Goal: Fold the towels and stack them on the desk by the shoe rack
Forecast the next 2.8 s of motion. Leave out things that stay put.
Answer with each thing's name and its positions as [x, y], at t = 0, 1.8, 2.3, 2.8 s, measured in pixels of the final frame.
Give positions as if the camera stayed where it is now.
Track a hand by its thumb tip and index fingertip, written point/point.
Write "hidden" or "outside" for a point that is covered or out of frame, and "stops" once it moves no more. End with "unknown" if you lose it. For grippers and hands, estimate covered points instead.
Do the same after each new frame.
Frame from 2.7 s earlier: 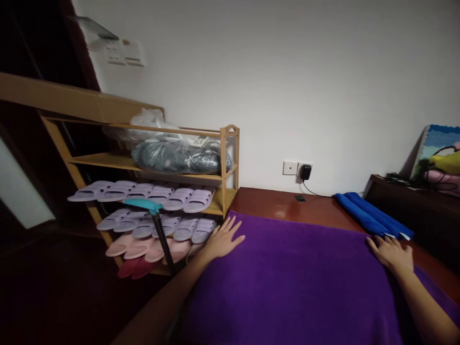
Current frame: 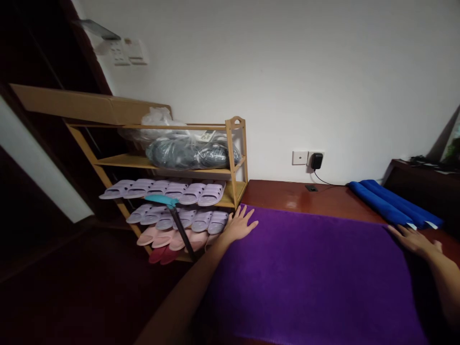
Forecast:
left hand: [258, 222]/[253, 210] [260, 248]/[259, 228] [260, 246]/[259, 226] [260, 244]/[259, 224]
right hand: [389, 226]/[396, 226] [383, 226]/[389, 222] [385, 224]/[391, 226] [366, 228]/[377, 224]

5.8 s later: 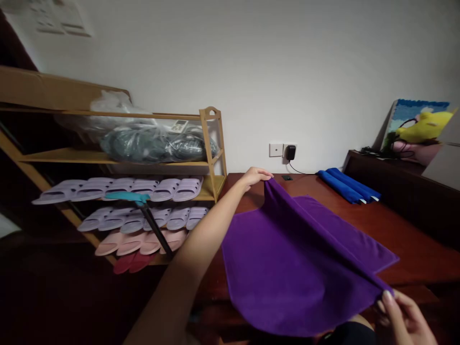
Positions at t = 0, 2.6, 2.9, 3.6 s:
purple towel: [298, 257] [278, 187] [269, 192] [266, 192]
right hand: [381, 291]/[382, 284] [375, 138]/[378, 129] [375, 129]/[377, 128] [364, 139]/[369, 130]

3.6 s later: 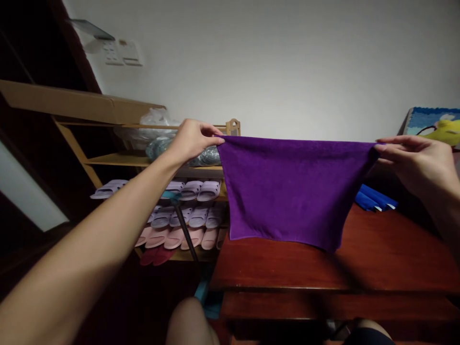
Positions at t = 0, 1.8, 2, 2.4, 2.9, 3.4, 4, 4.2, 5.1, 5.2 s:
purple towel: [291, 190] [293, 248] [292, 246] [288, 245] [282, 249] [283, 253] [283, 253] [283, 253] [286, 250] [286, 251]
left hand: [226, 141]/[223, 138] [233, 179]/[232, 179] [241, 182]/[240, 184] [249, 193]/[249, 195] [270, 207]/[268, 200] [273, 224]/[266, 210] [277, 212]/[279, 206] [280, 212]/[279, 204] [264, 269]/[268, 241] [264, 270]/[268, 242]
right hand: [373, 149]/[378, 141] [358, 188]/[358, 188] unknown

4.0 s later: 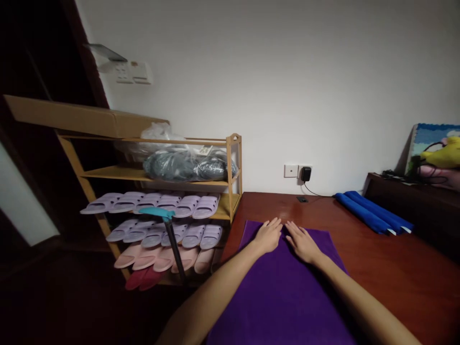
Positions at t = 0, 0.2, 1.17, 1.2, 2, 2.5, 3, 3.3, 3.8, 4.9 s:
purple towel: [284, 286] [284, 286] [291, 283] [291, 284] [289, 271] [289, 262] [286, 264] [281, 244] [281, 243] [275, 214]
left hand: [280, 234]/[282, 225] [283, 234]/[282, 223] [264, 312]/[269, 273] [263, 313]/[269, 273] [260, 317]/[268, 278] [258, 320]/[268, 284] outside/[263, 298] [256, 307]/[260, 274] [258, 298]/[259, 271] [259, 236]/[257, 227]
right hand: [287, 237]/[288, 225] [281, 236]/[284, 225] [314, 303]/[311, 270] [314, 302]/[311, 269] [315, 313]/[309, 277] [321, 313]/[320, 277] [321, 336]/[324, 307] [309, 299]/[311, 276] [325, 309]/[324, 279] [299, 245]/[302, 231]

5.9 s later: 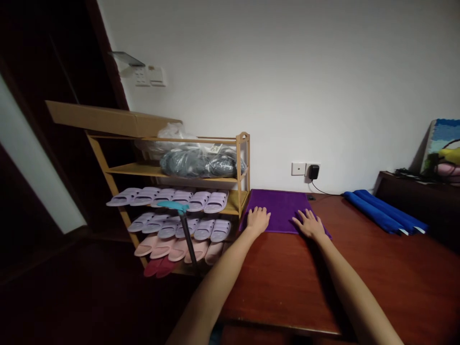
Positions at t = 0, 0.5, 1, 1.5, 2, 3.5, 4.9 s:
blue towel: [374, 212] [374, 212] [374, 212] [374, 212] [372, 208] [363, 259] [293, 272]

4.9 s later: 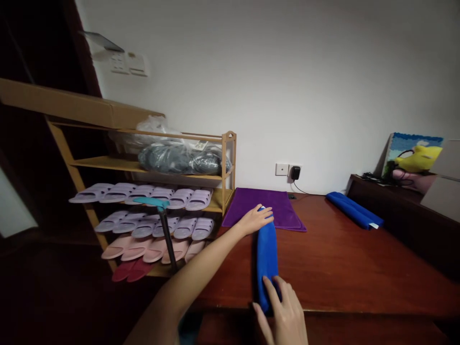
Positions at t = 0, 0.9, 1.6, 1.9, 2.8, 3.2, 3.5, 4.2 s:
blue towel: [267, 259] [274, 258] [294, 264] [291, 266] [286, 263] [283, 263] [283, 265] [278, 273]
left hand: [266, 220]/[274, 222] [270, 237]/[267, 226] [295, 261]/[297, 240] [295, 274]/[294, 242] [259, 270]/[271, 261] [271, 253]/[278, 247] [281, 278]/[286, 261] [244, 272]/[256, 257]
right hand: [256, 311]/[268, 276] [276, 300]/[285, 280] [324, 286]/[323, 265] [303, 287]/[294, 269] [303, 284]/[295, 265] [303, 285]/[295, 265] [304, 286]/[295, 267] [316, 297]/[306, 275]

